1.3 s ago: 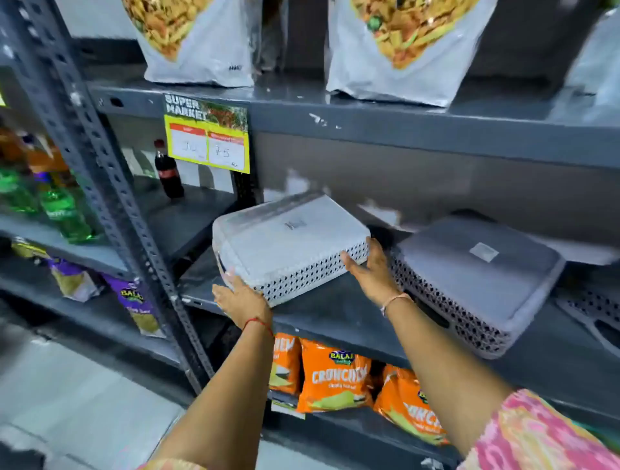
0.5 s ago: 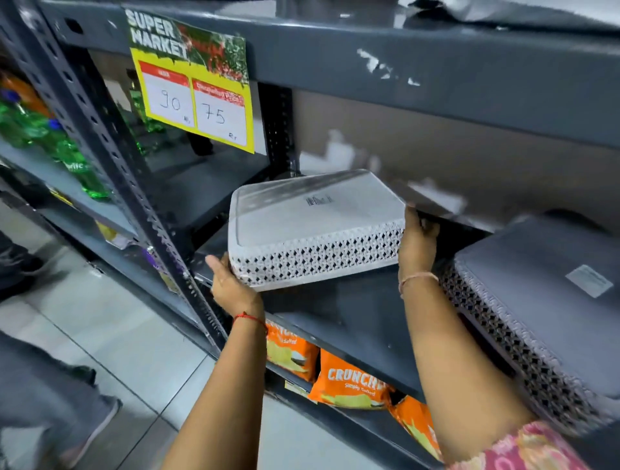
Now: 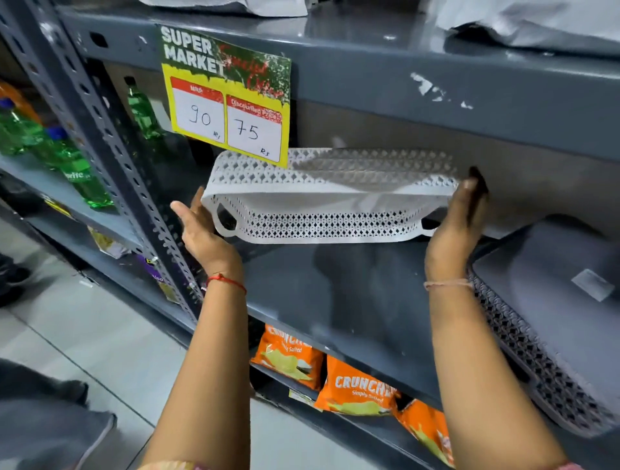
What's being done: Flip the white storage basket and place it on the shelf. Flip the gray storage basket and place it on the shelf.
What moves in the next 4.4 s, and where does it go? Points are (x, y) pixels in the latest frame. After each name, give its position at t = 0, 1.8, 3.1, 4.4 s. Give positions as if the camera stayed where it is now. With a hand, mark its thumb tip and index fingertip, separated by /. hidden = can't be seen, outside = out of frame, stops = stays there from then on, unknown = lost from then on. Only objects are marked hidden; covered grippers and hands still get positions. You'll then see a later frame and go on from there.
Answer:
white perforated storage basket: (329, 196) (331, 238) (340, 240) (340, 240)
gray perforated storage basket: (560, 315) (560, 315) (559, 306) outside
left hand: (180, 207)/(211, 191) (262, 185)/(262, 182) (534, 322)/(459, 293) (440, 247)/(496, 241)
right hand: (469, 182)/(466, 162) (401, 233)/(429, 212) outside outside

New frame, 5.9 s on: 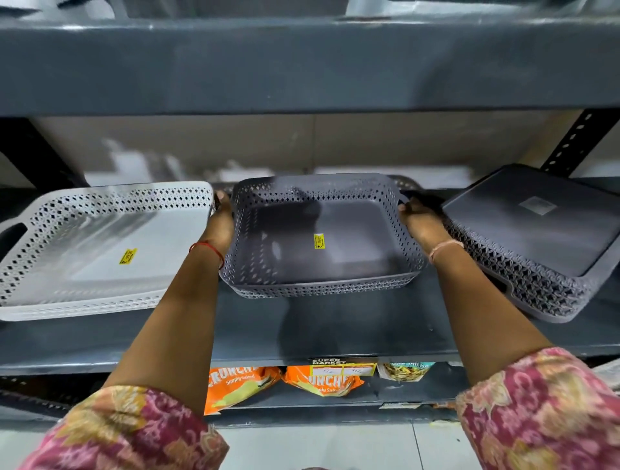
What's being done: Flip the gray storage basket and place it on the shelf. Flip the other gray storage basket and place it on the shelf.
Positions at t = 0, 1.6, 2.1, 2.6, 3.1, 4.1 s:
gray perforated storage basket: (535, 235) (521, 233) (586, 222) (565, 196) (549, 217) (540, 229)
left hand: (218, 185)/(240, 205) (505, 254)/(447, 250) (474, 192)/(485, 198) (437, 189)/(424, 193) (441, 176)/(474, 181) (431, 217)/(404, 198)
right hand: (401, 204)/(400, 216) outside unknown

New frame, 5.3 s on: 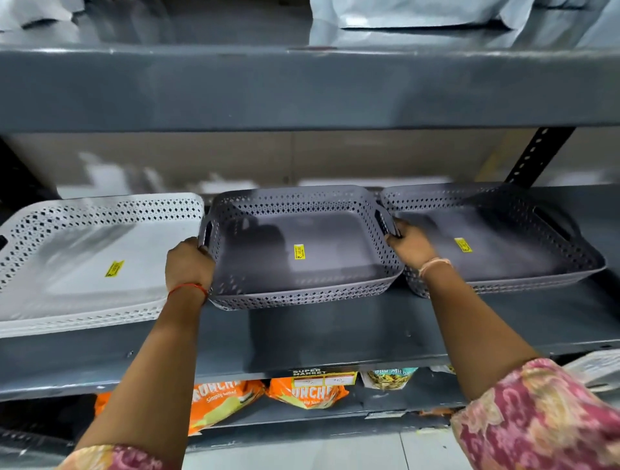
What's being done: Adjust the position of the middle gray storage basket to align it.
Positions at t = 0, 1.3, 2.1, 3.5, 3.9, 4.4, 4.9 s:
white perforated storage basket: (97, 264) (98, 253) (62, 305) (53, 311) (52, 312) (51, 314) (38, 321)
gray perforated storage basket: (300, 247) (302, 244) (307, 276) (309, 281) (310, 283) stops
gray perforated storage basket: (489, 238) (485, 242) (515, 281) (514, 287) stops
left hand: (197, 246)/(196, 251) (198, 243)/(204, 240) (189, 278)/(196, 272) (187, 281)/(191, 285) (187, 286)/(191, 286) (186, 288)/(189, 280) (184, 287)/(190, 287)
right hand: (388, 237)/(385, 223) (391, 239)/(384, 227) (403, 275)/(398, 251) (405, 293)/(402, 255) (407, 297)/(403, 255) stops

